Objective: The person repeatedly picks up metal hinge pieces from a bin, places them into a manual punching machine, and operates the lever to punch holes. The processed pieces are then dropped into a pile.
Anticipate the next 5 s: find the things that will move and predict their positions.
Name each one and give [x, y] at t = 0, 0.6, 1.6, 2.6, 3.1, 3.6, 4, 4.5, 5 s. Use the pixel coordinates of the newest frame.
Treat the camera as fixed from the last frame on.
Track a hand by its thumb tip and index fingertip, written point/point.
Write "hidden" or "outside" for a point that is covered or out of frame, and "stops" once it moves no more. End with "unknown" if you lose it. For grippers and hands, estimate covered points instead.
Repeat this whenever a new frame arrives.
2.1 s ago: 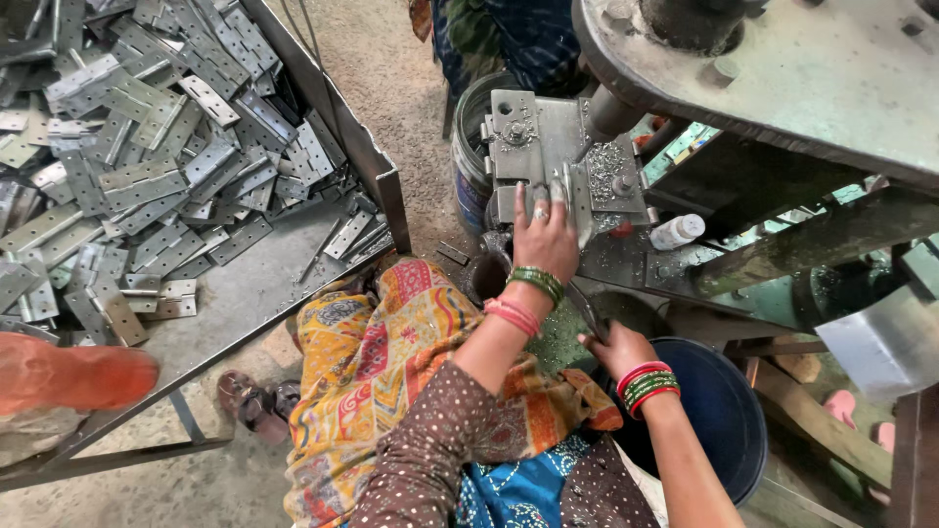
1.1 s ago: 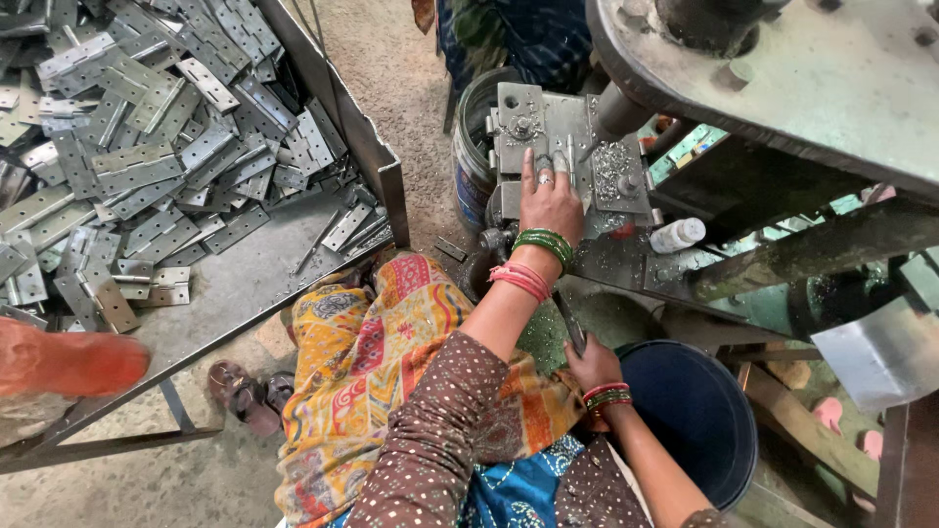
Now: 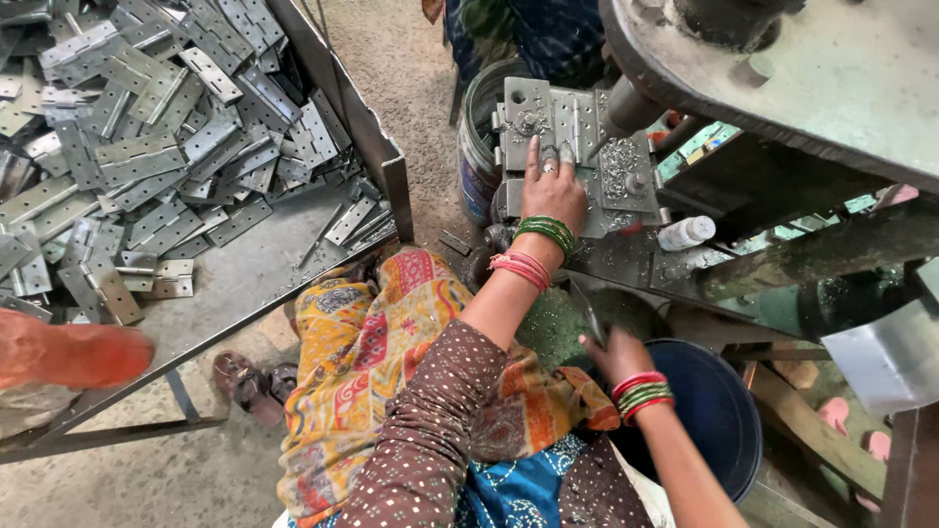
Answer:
metal machine lever: [590, 318] [591, 299] [584, 288] [589, 310] [596, 307] [597, 308] [579, 322] [579, 316] [594, 310]
steel hinge: [575, 126] [571, 120] [571, 120] [571, 120] [571, 120] [572, 117] [574, 115] [570, 89] hidden
steel hinge: hidden [322, 213] [310, 188] [575, 197] [578, 191] [573, 176] [574, 175] [574, 148] [572, 133]
left hand: [575, 186]/[570, 174] [423, 178]/[403, 162] [304, 202]/[285, 198] [571, 237]/[569, 215] [573, 241]/[565, 222] [574, 206]/[564, 185] [576, 212]/[566, 193] [578, 186]/[571, 169] [581, 170]/[568, 151]
right hand: [582, 340]/[607, 342] [586, 328]/[614, 319] [576, 316]/[596, 322] [580, 334]/[607, 339] [582, 331]/[611, 332] [585, 327]/[611, 324] [570, 342]/[583, 342] [572, 333]/[590, 332] [586, 333]/[611, 332]

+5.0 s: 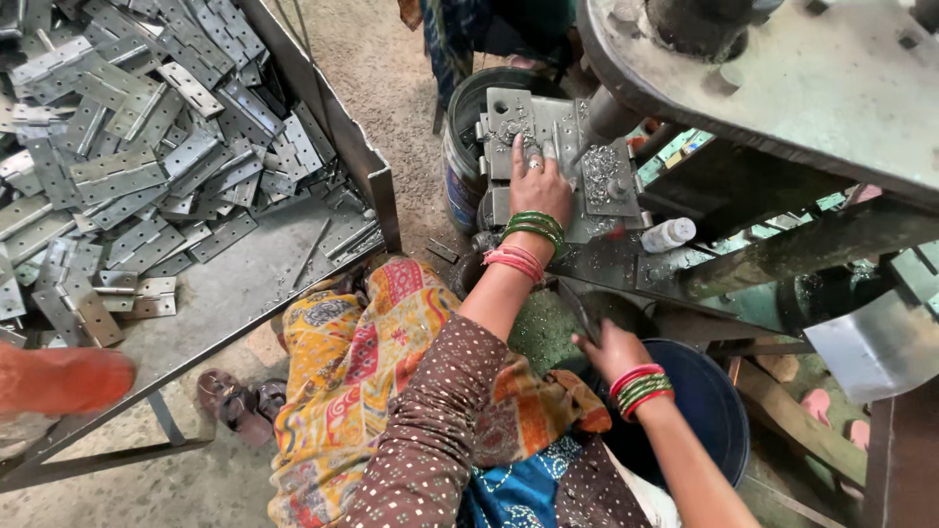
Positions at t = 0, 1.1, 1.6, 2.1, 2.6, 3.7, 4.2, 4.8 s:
metal machine lever: [584, 317] [578, 321] [582, 315] [582, 312] [582, 313] [569, 320] stops
steel hinge: [556, 144] [555, 140] [590, 235] [532, 184] [558, 182] [560, 159] [561, 151] [561, 125]
left hand: [566, 180]/[553, 161] [554, 188]/[547, 189] [582, 247]/[581, 232] [540, 202]/[525, 169] [572, 218]/[553, 189] [567, 200]/[555, 187] [566, 206]/[552, 196] [567, 188]/[564, 175]
right hand: [577, 341]/[602, 339] [570, 344]/[595, 348] [576, 333]/[599, 332] [574, 335]/[599, 333] [573, 337]/[600, 339] [561, 341]/[574, 338] [557, 344]/[572, 341] [566, 344]/[581, 334]

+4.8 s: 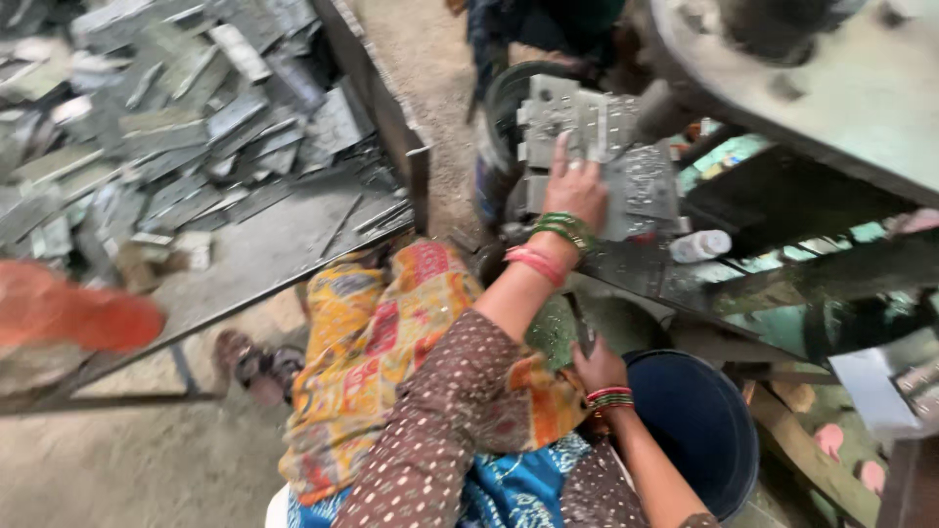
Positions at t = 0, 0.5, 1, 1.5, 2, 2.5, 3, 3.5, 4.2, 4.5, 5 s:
metal machine lever: [580, 324] [596, 304] [625, 312] [629, 308] [625, 313] [601, 294] [599, 300] [600, 304] [593, 310] [592, 314] [570, 324]
steel hinge: hidden hidden hidden hidden hidden hidden [278, 187] [292, 198] [549, 176] [592, 201] [587, 174]
left hand: [598, 188]/[596, 176] [346, 161]/[314, 141] [277, 105]/[238, 79] [315, 188]/[292, 174] [198, 137]/[149, 111] [273, 190]/[237, 171] [289, 203]/[259, 185] [301, 218]/[271, 198] [554, 203]/[540, 167] [584, 236]/[583, 207] [589, 204]/[579, 175]
right hand: [574, 347]/[590, 339] [588, 330]/[610, 335] [610, 336]/[624, 340] [601, 327]/[614, 331] [604, 332]/[619, 335] [592, 324]/[612, 332] [589, 323]/[610, 334] [591, 329]/[616, 333] [588, 336]/[607, 339] [581, 336]/[607, 343] [566, 340]/[582, 342]

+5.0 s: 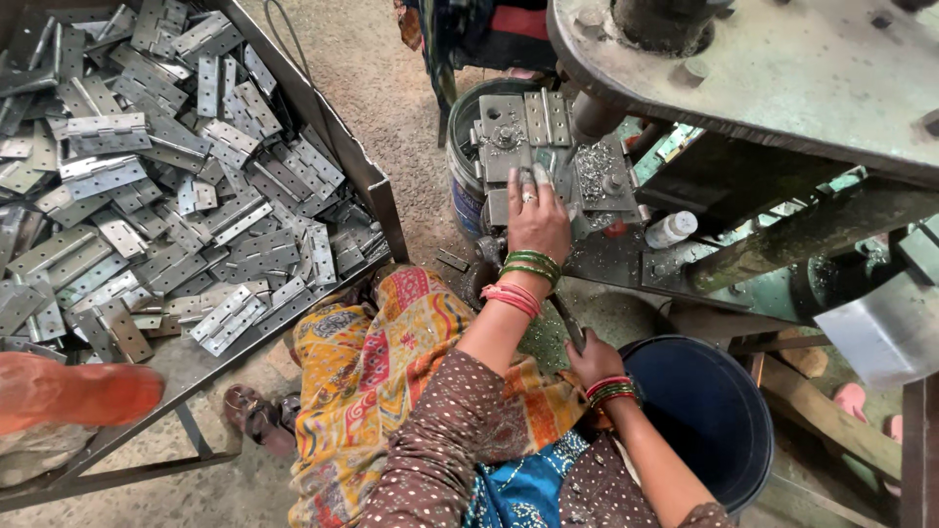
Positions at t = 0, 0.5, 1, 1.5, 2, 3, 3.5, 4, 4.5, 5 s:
metal machine lever: [569, 323] [582, 314] [587, 313] [574, 327] [571, 318] [588, 309] [588, 310] [577, 316] [567, 325] [574, 324]
steel hinge: [553, 176] [554, 165] [555, 156] [549, 157] [552, 129] [528, 177] [566, 207] [557, 180] [555, 184] [554, 170]
left hand: [560, 205]/[545, 179] [557, 203]/[550, 180] [553, 197]/[547, 189] [554, 197]/[543, 183] [546, 180]/[543, 174] [572, 212]/[561, 172] [562, 237]/[554, 217] [555, 216]/[547, 202] [555, 220]/[548, 197] [555, 200]/[547, 182]
right hand: [568, 340]/[584, 339] [580, 341]/[598, 342] [582, 341]/[604, 340] [567, 344]/[591, 337] [564, 337]/[575, 332] [581, 330]/[606, 333] [578, 333]/[602, 334] [572, 334]/[587, 335] [563, 341]/[577, 341] [572, 343]/[587, 345]

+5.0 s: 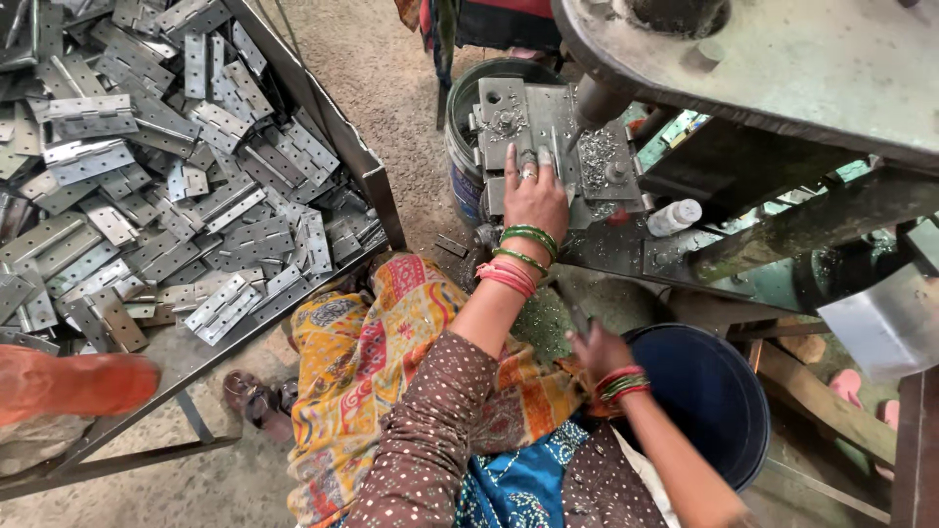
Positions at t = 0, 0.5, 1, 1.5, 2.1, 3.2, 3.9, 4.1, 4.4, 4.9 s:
metal machine lever: [574, 312] [584, 305] [581, 299] [581, 305] [572, 311] [587, 289] [591, 288] [595, 295] stops
steel hinge: [555, 154] [553, 133] [548, 130] [550, 131] [550, 137] [560, 116] stops
steel hinge: hidden hidden hidden hidden hidden hidden [187, 296] [264, 227] [511, 167] [567, 186]
left hand: [556, 186]/[548, 167] [552, 176]/[544, 169] [558, 183]/[543, 176] [558, 181]/[544, 170] [558, 189]/[543, 181] [223, 274]/[196, 284] [217, 305]/[207, 290] [279, 244]/[268, 223] [517, 214]/[520, 188] [565, 217]/[557, 198]
right hand: [571, 331]/[586, 333] [579, 336]/[601, 334] [573, 325]/[597, 329] [570, 325]/[591, 328] [565, 330]/[579, 323] [584, 321]/[607, 325] [586, 319]/[610, 321] stops

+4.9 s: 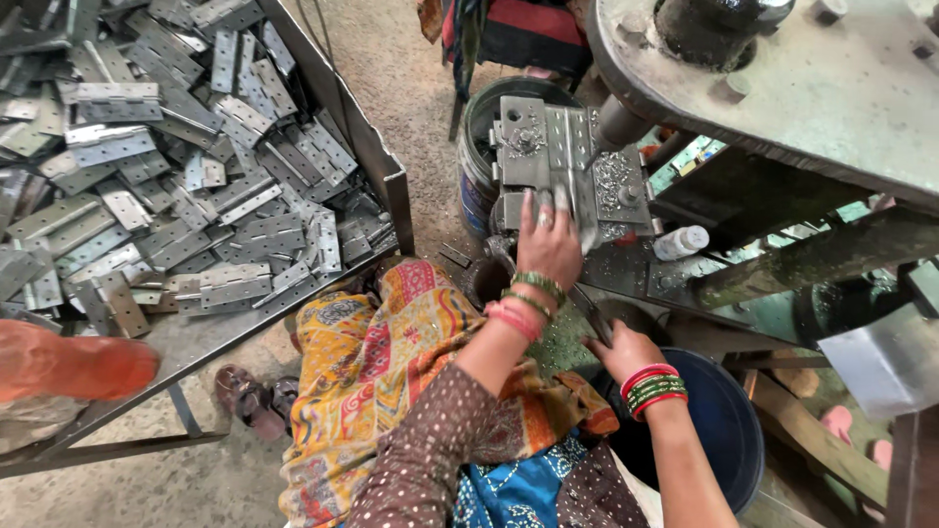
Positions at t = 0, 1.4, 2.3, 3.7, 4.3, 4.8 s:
metal machine lever: [594, 317] [582, 325] [583, 323] [570, 322] [586, 315] [586, 315]
steel hinge: [574, 202] [570, 186] [567, 148] [568, 127] [585, 236] [548, 181]
left hand: [570, 232]/[563, 213] [577, 211]/[563, 191] [570, 187]/[561, 182] [561, 173]/[556, 170] [573, 256]/[575, 239] [558, 204]/[557, 172]
right hand: [582, 338]/[610, 334] [576, 338]/[595, 334] [578, 342]/[601, 344] [564, 348]/[577, 346] [578, 337]/[600, 335] [580, 339]/[605, 340]

